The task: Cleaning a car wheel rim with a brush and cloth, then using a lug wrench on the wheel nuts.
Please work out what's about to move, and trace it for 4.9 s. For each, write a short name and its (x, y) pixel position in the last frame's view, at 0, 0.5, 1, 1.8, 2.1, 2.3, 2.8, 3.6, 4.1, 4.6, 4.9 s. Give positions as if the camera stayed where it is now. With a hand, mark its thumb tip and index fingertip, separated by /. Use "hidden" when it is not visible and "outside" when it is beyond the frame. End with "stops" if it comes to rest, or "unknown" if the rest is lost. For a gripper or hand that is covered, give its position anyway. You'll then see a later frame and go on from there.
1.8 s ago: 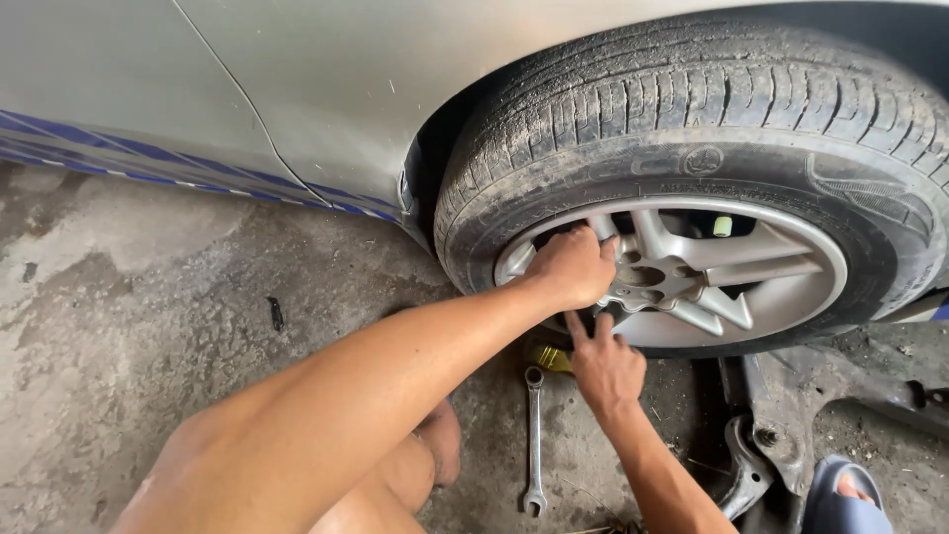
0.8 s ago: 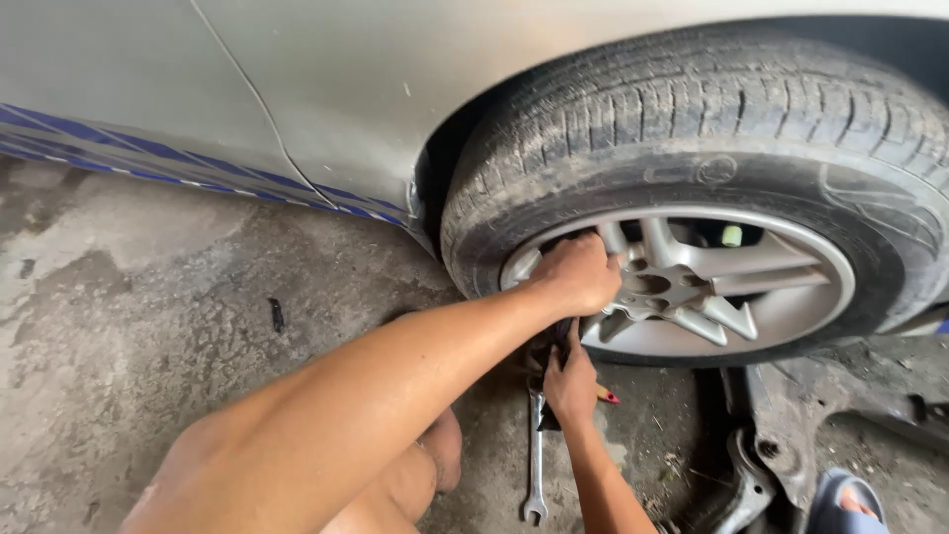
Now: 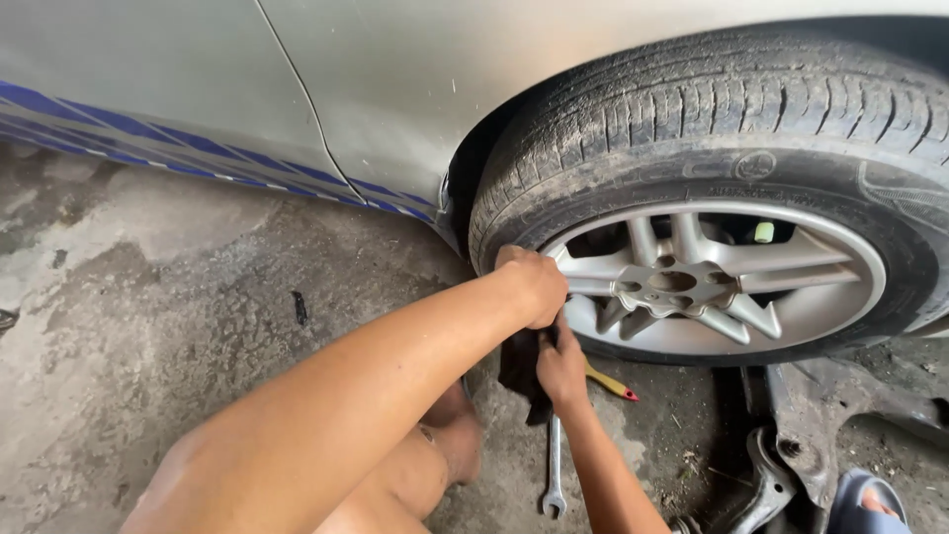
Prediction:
black cleaning cloth: (526, 363) (558, 360) (553, 349) (576, 314) (565, 325) (558, 342) (568, 284) (605, 270) (607, 288) (576, 312) (562, 330)
left hand: (541, 300)/(533, 298) (529, 298)/(527, 291) (542, 311)/(541, 300) (543, 311)/(541, 293) (528, 311)/(531, 280) (532, 307)/(533, 279) (543, 330)/(538, 285) (527, 320)/(523, 314) (547, 330)/(533, 312) (546, 329)/(554, 311) (537, 325)/(542, 310)
right hand: (548, 330)/(557, 304) (582, 328)/(581, 325) (565, 322)/(589, 283) (568, 321)/(583, 303) (563, 321)/(573, 297) (573, 313)/(589, 291) (558, 310)/(577, 262) (601, 310)/(623, 259) (597, 318)/(627, 291) (560, 299)/(567, 307) (593, 291)/(586, 296)

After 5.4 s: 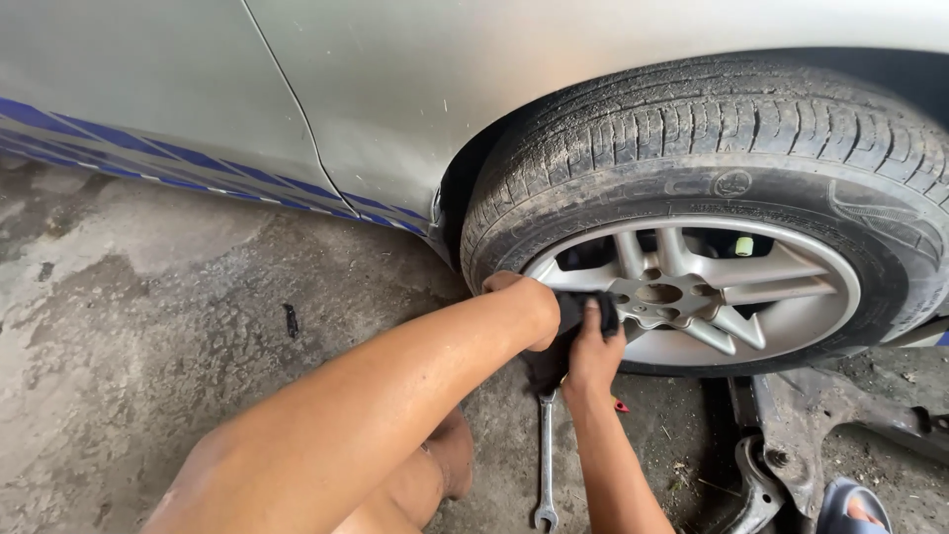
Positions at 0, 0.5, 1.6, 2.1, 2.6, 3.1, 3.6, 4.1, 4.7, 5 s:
black cleaning cloth: (564, 334) (591, 296) (555, 295) (555, 294) (609, 281) (592, 273) (664, 271) (610, 284) (608, 283) (652, 275)
left hand: (515, 336)/(518, 324) (496, 338)/(496, 330) (483, 330)/(480, 321) (495, 325)/(489, 315) (515, 318)/(507, 312) (504, 318)/(499, 324) (527, 328)/(524, 332) (536, 338)/(547, 342) (532, 348)/(534, 351) (533, 337)/(530, 339)
right hand: (591, 299)/(584, 302) (577, 319)/(596, 278) (568, 243)/(576, 259) (562, 299)/(577, 262) (610, 322)/(616, 265) (585, 294)/(614, 246) (658, 298)/(705, 274) (614, 286)/(646, 241) (627, 285)/(645, 242) (667, 299)/(661, 245)

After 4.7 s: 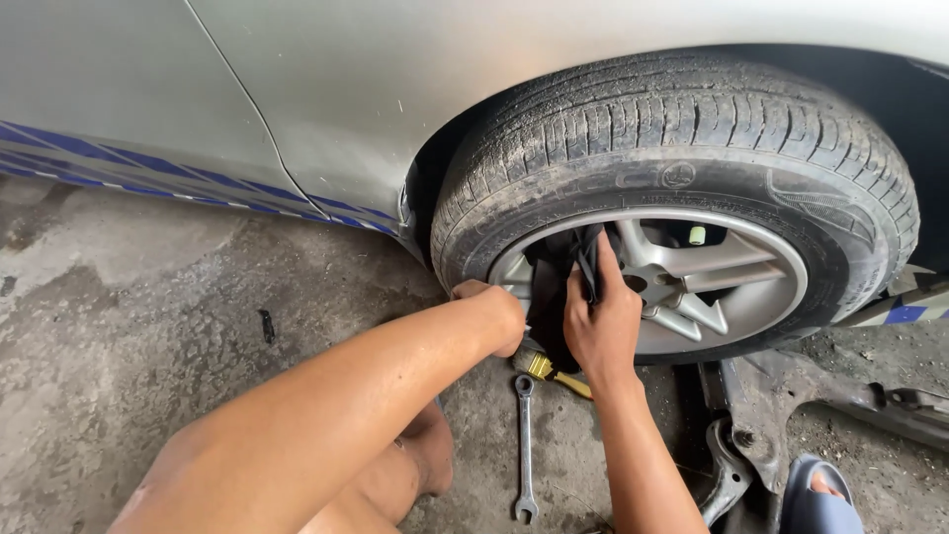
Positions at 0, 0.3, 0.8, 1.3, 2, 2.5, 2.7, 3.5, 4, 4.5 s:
black cleaning cloth: (565, 276) (604, 266) (596, 270) (583, 276) (599, 275) (606, 263) (613, 281) (680, 299) (598, 296) (602, 308)
left hand: (498, 343)/(500, 345) (499, 332)/(497, 334) (502, 338)/(495, 338) (503, 341)/(491, 337) (513, 372)/(497, 355) (507, 349)/(496, 350) (519, 343)/(505, 339) (543, 309)/(552, 288) (543, 300)/(536, 304) (544, 308)/(534, 304)
right hand: (583, 276)/(598, 235) (620, 288)/(610, 236) (634, 276)/(601, 229) (616, 277)/(593, 236) (601, 271)/(630, 229) (594, 273)/(649, 226) (606, 297)/(659, 253) (652, 315)/(694, 303) (604, 324)/(625, 275) (588, 324)/(612, 312)

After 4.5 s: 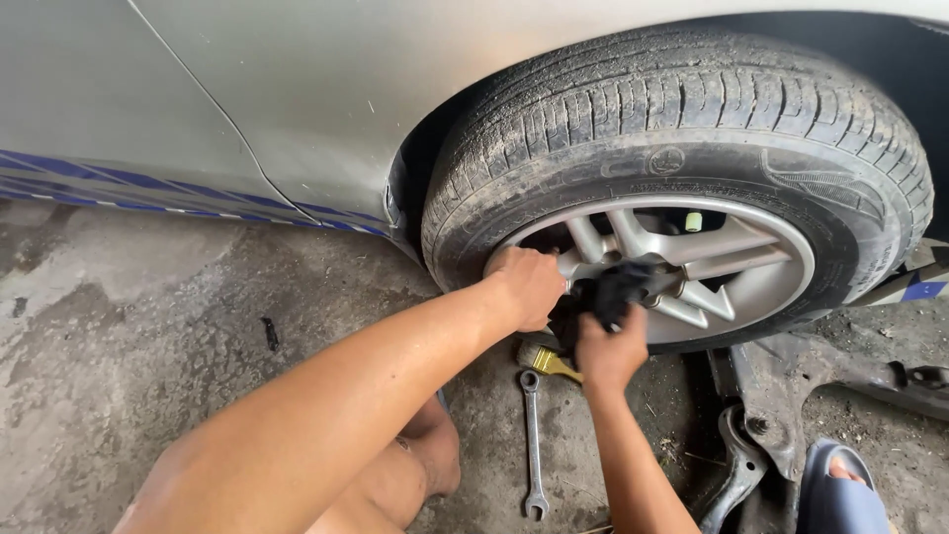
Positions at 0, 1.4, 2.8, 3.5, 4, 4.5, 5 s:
black cleaning cloth: (605, 298) (641, 282) (608, 288) (595, 382) stops
silver combination wrench: (532, 445) (532, 445) (532, 445) (533, 439) (559, 416) (754, 314) (733, 289)
left hand: (542, 303)/(532, 299) (537, 303)/(528, 302) (535, 302)/(524, 303) (529, 308)/(544, 274) (531, 309)/(523, 307) (600, 282)/(598, 261) (605, 257)/(595, 258)
right hand: (591, 316)/(615, 303) (636, 273)/(640, 279) (597, 315)/(597, 305) (521, 427)/(549, 398) (546, 401)/(549, 390) (701, 317)/(687, 304) (683, 284)/(684, 281)

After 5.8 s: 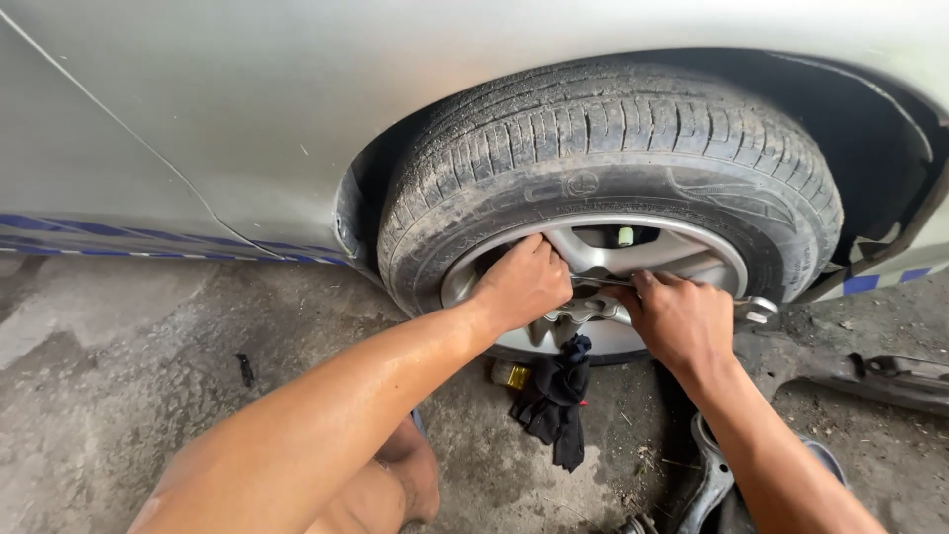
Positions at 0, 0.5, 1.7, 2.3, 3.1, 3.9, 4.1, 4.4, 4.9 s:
silver combination wrench: (669, 295) (680, 288) (670, 296) (673, 293) (652, 331) (623, 300) stops
left hand: (548, 273)/(542, 279) (546, 273)/(545, 284) (545, 269)/(542, 286) (548, 273)/(545, 287) (552, 296)/(547, 297) (508, 328)/(514, 318) (513, 329)/(520, 318) (519, 327)/(514, 324) (520, 332)/(514, 328)
right hand: (623, 294)/(640, 284) (630, 282)/(637, 283) (630, 288)/(636, 288) (615, 288)/(632, 280) (610, 329)/(627, 321) (608, 310)/(603, 303) stops

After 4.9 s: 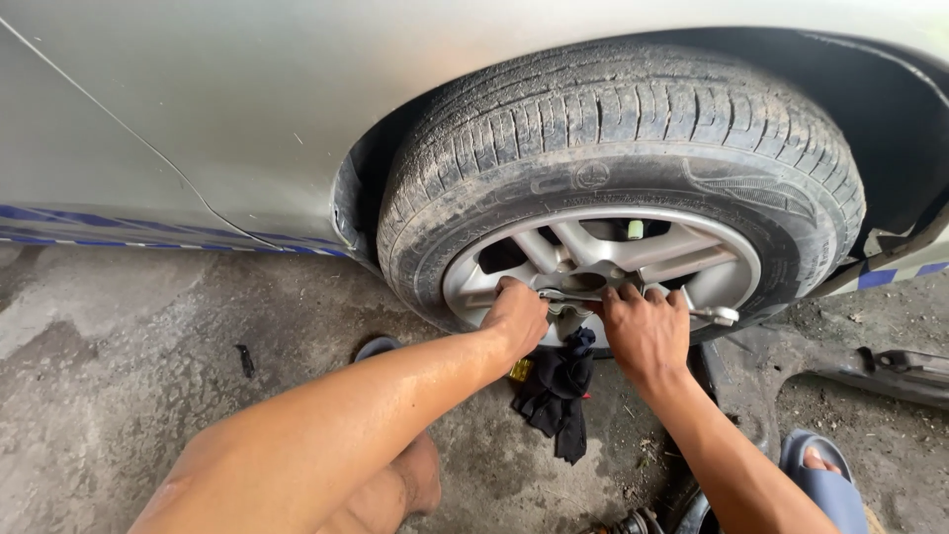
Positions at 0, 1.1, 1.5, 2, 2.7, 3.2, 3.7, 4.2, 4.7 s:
silver combination wrench: (638, 306) (636, 312) (638, 313) (631, 306) (655, 323) (726, 322) (731, 330) (740, 324) (747, 325)
left hand: (524, 328)/(517, 324) (522, 328)/(511, 326) (523, 329)/(516, 326) (521, 328)/(518, 326) (532, 328)/(552, 308) (584, 302)/(624, 283) (589, 300)/(621, 282) (595, 303)/(618, 284) (587, 302)/(619, 283)
right hand: (615, 310)/(613, 302) (617, 311)/(609, 304) (617, 313)/(611, 309) (610, 307)/(603, 306) (617, 321)/(633, 322) (668, 305)/(703, 321) (676, 312)/(707, 320) (680, 311)/(705, 313) (689, 316)/(710, 318)

